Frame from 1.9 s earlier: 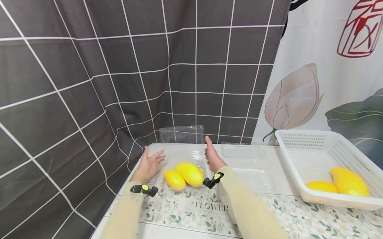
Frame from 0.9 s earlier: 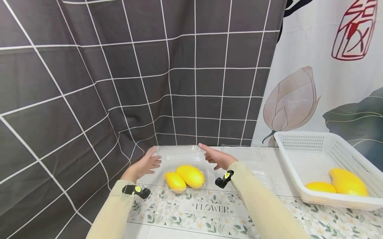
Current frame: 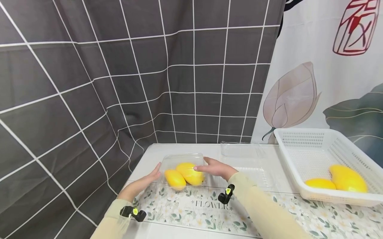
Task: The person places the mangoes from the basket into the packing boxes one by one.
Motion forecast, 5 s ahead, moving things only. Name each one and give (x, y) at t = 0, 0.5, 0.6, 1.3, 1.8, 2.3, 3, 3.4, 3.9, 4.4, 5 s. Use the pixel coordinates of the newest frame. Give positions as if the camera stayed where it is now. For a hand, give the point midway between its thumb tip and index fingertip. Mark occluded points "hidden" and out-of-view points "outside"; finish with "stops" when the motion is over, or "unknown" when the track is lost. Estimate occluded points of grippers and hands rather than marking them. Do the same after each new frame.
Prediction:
left hand: (164, 165) (165, 170) (164, 171) (162, 174) (162, 177) (163, 174) stops
right hand: (202, 163) (202, 168) (202, 169) (205, 172) (210, 172) (208, 172) (209, 171) (208, 170) (208, 170) (210, 166) (197, 168)

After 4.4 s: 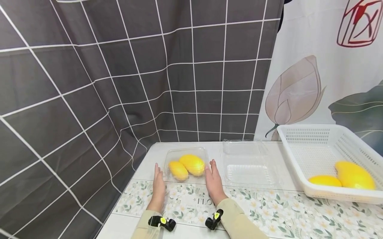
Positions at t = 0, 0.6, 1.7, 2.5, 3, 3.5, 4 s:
clear plastic clamshell box: (186, 165) (182, 164) (169, 162) (166, 163) stops
clear plastic clamshell box: (249, 165) (249, 165) (249, 165) (245, 167) (227, 166) stops
right hand: (212, 164) (199, 166) (200, 153) (273, 158) (250, 162) unknown

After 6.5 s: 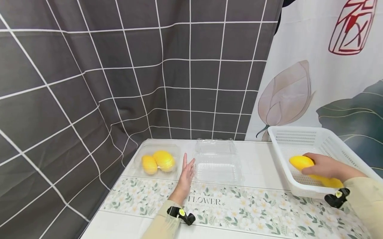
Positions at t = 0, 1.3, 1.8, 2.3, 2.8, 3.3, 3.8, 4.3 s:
small yellow mango: (303, 163) (248, 144) (227, 152) (211, 164) (208, 168) (207, 171) stops
right hand: (305, 165) (251, 145) (228, 153) (213, 166) (209, 170) (208, 173) stops

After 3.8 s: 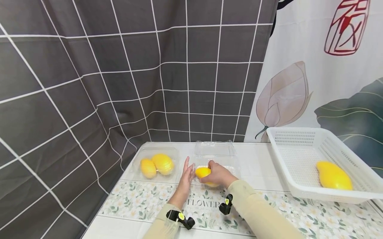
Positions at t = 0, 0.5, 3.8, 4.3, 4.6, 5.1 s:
large yellow mango: (334, 176) (334, 176) hidden hidden hidden (290, 147)

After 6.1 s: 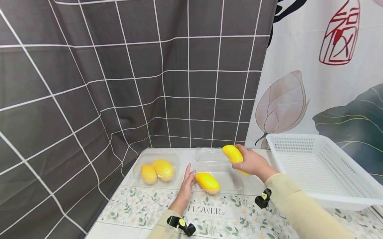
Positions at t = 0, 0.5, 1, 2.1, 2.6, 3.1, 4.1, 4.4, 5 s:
large yellow mango: (236, 159) (223, 166) (219, 173) (220, 177) (224, 179) stops
left hand: (193, 169) (193, 169) (193, 169) (193, 168) (192, 165) (196, 163) (195, 163) (193, 161) (191, 157)
right hand: (238, 155) (225, 164) (221, 172) (221, 167) (248, 163) (243, 163) (241, 162) (241, 161) (242, 155)

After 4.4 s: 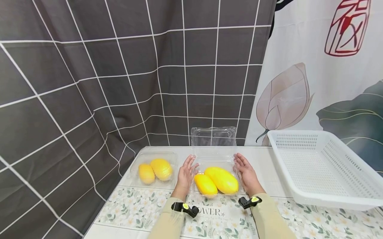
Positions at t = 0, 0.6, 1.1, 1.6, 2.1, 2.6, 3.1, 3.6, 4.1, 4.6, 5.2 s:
small yellow mango: (206, 185) (206, 185) (206, 185) (206, 185) (206, 185) (207, 174) (207, 174) (207, 174) (207, 173) (208, 170) (208, 170)
large yellow mango: (222, 180) (222, 180) (222, 180) (222, 180) (222, 180) (223, 170) (222, 170) (222, 170) (223, 169) stops
left hand: (192, 161) (189, 156) (190, 155) (197, 160) (200, 164) (201, 166) (199, 166) (196, 167) stops
right hand: (241, 159) (242, 154) (245, 153) (239, 159) (239, 161) (238, 162) (239, 164) (239, 164) (243, 163) (247, 167) (247, 168)

